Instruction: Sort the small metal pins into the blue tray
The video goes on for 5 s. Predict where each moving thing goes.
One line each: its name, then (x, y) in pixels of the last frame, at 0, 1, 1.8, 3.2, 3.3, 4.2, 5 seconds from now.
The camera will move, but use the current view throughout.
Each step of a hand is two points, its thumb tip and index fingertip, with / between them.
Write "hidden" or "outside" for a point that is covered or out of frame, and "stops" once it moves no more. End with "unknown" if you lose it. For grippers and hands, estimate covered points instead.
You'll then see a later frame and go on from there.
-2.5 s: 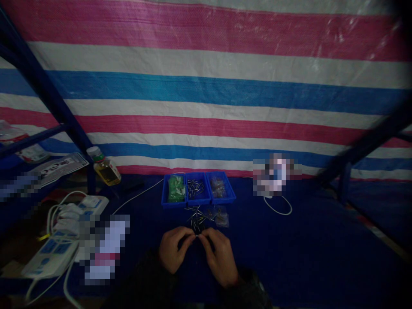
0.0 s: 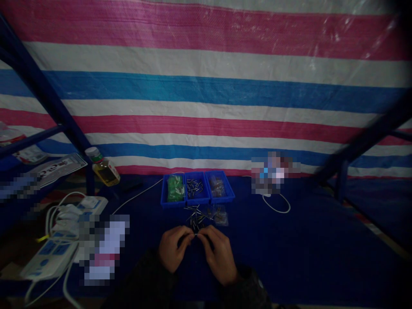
left hand: (193, 234)/(194, 241) (193, 234)/(194, 242) (188, 224)/(189, 222) (192, 227)/(194, 229) (192, 227)/(194, 225) (188, 226)/(191, 230) (189, 226)/(191, 230)
right hand: (201, 234)/(196, 239) (202, 235)/(194, 238) (209, 221)/(205, 222) (208, 228)/(200, 225) (208, 228)/(199, 225) (208, 248)/(204, 243) unknown

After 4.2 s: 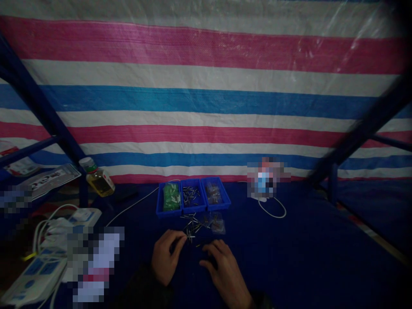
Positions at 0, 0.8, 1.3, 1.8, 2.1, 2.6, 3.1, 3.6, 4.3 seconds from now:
left hand: (185, 236)/(188, 240) (186, 236)/(188, 240) (185, 236)/(187, 239) (185, 237)/(188, 241) (185, 236)/(187, 241) (187, 239)/(189, 245) (188, 240)/(191, 245) stops

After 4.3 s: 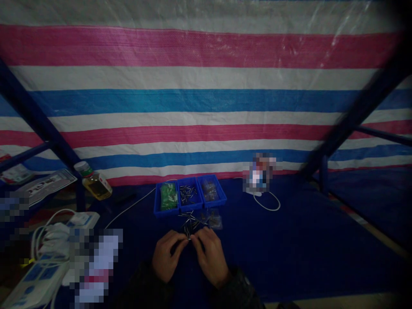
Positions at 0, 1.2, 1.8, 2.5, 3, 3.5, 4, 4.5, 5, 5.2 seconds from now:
small metal pin: (189, 239) (189, 239) (193, 212) hidden hidden hidden hidden hidden hidden hidden
small clear plastic bag: (203, 218) (203, 218) (203, 218) (203, 218) (202, 217) (187, 234) (187, 243) (187, 243) (187, 239) (187, 239)
left hand: (188, 239)/(190, 244) (187, 239)/(190, 245) (175, 231)/(177, 233) (178, 231)/(179, 233) (178, 231)/(180, 232) (182, 237)/(183, 234) (187, 242)/(187, 250) (185, 241)/(188, 246) (180, 240)/(189, 235) (184, 241)/(188, 241)
right hand: (194, 235)/(194, 246) (195, 236)/(192, 244) (198, 209)/(193, 212) (211, 222)/(213, 214) (203, 215)/(208, 217) (191, 237)/(193, 239) (192, 242)/(186, 246) (193, 244)/(187, 242) (198, 242)/(187, 238) (194, 244)/(187, 244)

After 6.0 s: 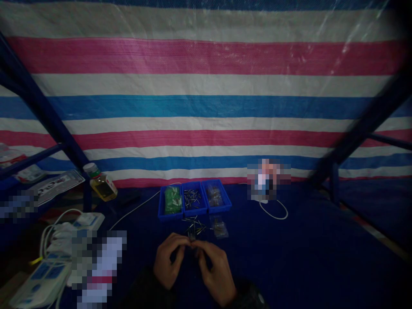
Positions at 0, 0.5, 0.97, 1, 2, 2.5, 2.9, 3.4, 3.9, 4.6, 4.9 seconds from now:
small clear plastic bag: (192, 241) (193, 244) (193, 246) (193, 247) (193, 245) (192, 245) (193, 244) (193, 244) (218, 247) (219, 226) (219, 226)
left hand: (185, 245)/(193, 247) (190, 248)/(195, 249) (190, 247)/(195, 249) (190, 247)/(195, 249) (190, 245)/(193, 246) (184, 245)/(194, 241) (193, 248)/(193, 253) (188, 245)/(190, 252) (186, 243)/(188, 252) (182, 235)/(184, 230) (185, 237)/(188, 233)
right hand: (199, 251)/(189, 245) (198, 247)/(193, 251) (198, 247)/(194, 252) (198, 247)/(194, 251) (199, 248)/(194, 246) (200, 248)/(192, 244) (199, 249)/(195, 252) (201, 248)/(193, 251) (235, 231)/(219, 241) (208, 240)/(204, 240) (205, 246)/(200, 249)

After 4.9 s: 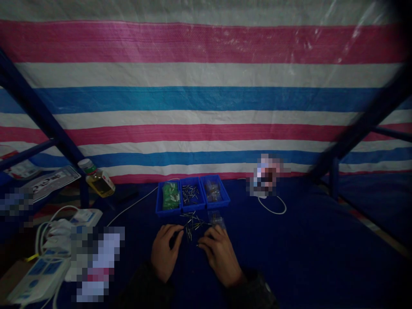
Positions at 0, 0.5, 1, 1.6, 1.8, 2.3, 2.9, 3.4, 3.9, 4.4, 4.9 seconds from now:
small dark metal pin: (198, 245) (194, 239) (192, 242) (191, 245) stops
left hand: (182, 232)/(185, 229) (189, 241)/(193, 240) (190, 242)/(193, 241) (189, 244)/(192, 249) (190, 246)/(192, 250) (188, 244)/(191, 250) (188, 245)/(188, 254) (187, 245)/(187, 258) (187, 242)/(187, 254) (189, 244)/(189, 254) (188, 243)/(190, 251)
right hand: (202, 241)/(198, 244) (202, 240)/(192, 239) (199, 244)/(193, 246) (197, 245)/(192, 250) (195, 245)/(194, 255) (195, 245)/(189, 250) (194, 247)/(187, 250) (194, 246)/(191, 256) (197, 243)/(192, 249) stops

